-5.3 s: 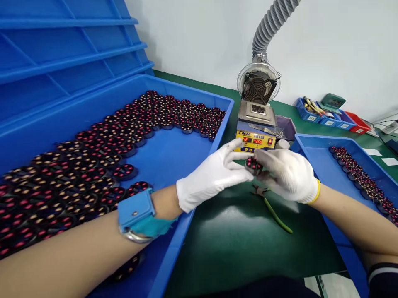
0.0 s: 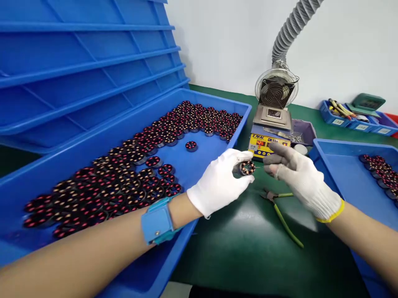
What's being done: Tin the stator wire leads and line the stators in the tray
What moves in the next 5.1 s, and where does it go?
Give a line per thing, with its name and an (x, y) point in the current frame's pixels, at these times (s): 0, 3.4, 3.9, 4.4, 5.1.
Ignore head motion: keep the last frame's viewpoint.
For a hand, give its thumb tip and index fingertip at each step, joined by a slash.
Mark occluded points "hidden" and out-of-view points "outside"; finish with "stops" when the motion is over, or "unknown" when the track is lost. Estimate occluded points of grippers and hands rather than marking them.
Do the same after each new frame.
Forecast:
round black stator with red coils: (247, 168) hidden hidden (296, 117) (282, 98)

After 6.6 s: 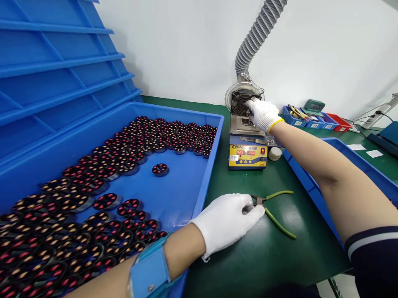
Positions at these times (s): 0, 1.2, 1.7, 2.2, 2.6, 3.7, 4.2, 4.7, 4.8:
round black stator with red coils: (251, 111) (240, 165) (257, 114) (255, 119) (257, 113) (379, 195) hidden hidden hidden
round black stator with red coils: (160, 170) (160, 170) (160, 170) (160, 170) (160, 170) hidden (228, 170) (235, 205) (234, 203)
left hand: (262, 207)/(247, 222) (244, 169)/(238, 163) (252, 172)/(246, 172) (252, 175)/(249, 175) (238, 165)/(238, 168) unknown
right hand: (252, 115)/(247, 107) (237, 160)/(242, 165) (256, 113)/(256, 115) (256, 116)/(259, 113) (256, 113)/(257, 116) (378, 196)/(381, 196) (285, 182)/(274, 167) (256, 188)/(255, 186) (257, 190)/(246, 173)

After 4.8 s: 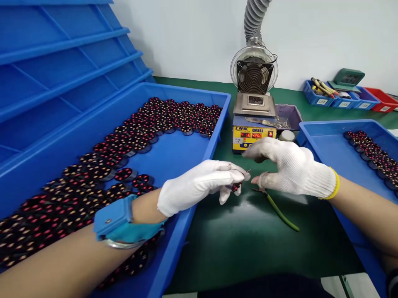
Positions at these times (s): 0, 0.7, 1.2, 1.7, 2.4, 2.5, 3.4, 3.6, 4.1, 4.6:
round black stator with red coils: (235, 187) (246, 164) (248, 165) (248, 162) (245, 159) (246, 158) (245, 156) (245, 159) (248, 155) (259, 81)
left hand: (245, 177)/(248, 181) (249, 178)/(245, 179) (243, 183)/(225, 195) (236, 174)/(220, 186) (260, 194)/(244, 187) (261, 200)/(235, 201) (221, 151)/(224, 161) (235, 160)/(232, 175) (231, 159)/(229, 171) (253, 184)/(232, 198)
right hand: (254, 178)/(244, 159) (254, 166)/(246, 146) (251, 167)/(246, 148) (247, 160)/(247, 147) (245, 157)/(245, 144) (245, 156)/(246, 144) (242, 157)/(245, 142) (242, 161)/(241, 144) (248, 155)/(248, 138) (263, 88)/(261, 77)

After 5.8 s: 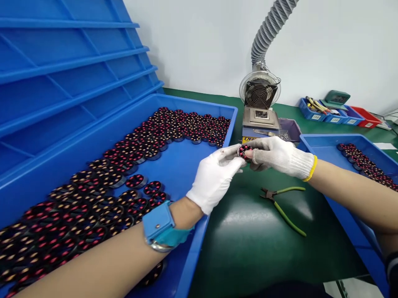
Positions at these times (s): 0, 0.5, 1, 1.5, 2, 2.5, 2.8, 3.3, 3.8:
round black stator with red coils: (245, 153) (268, 108) (265, 107) (272, 100) (275, 105) (271, 111) (272, 106) (270, 110) (270, 104)
left hand: (247, 156)/(243, 146) (253, 159)/(248, 152) (255, 161)/(252, 156) (255, 163)/(253, 159) (257, 164)/(254, 159) (257, 164)/(255, 163) (258, 165)/(255, 164) stops
right hand: (243, 155)/(244, 161) (270, 115)/(264, 106) (272, 109)/(268, 106) (274, 106)/(273, 101) (272, 107)/(271, 104) (270, 112)/(271, 114) (269, 107)/(271, 109) (269, 109)/(270, 112) (268, 104)/(270, 106)

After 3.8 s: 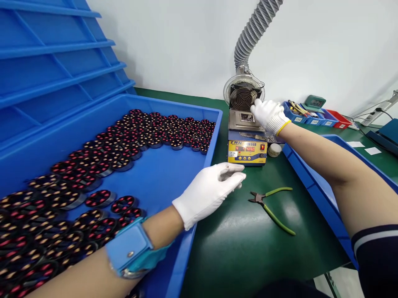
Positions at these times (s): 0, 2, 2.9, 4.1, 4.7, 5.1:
round black stator with red coils: (124, 204) hidden (232, 176) (238, 181) (243, 174) (244, 174)
left hand: (247, 173)/(244, 170) (184, 158)/(178, 163) (251, 184)/(239, 170) (247, 190)/(242, 158) (239, 191)/(237, 199) (246, 170)/(237, 189)
right hand: (253, 108)/(255, 110) (327, 189)/(324, 181) (247, 189)/(242, 165) (245, 183)/(241, 173) (247, 178)/(245, 169) (246, 177)/(246, 170)

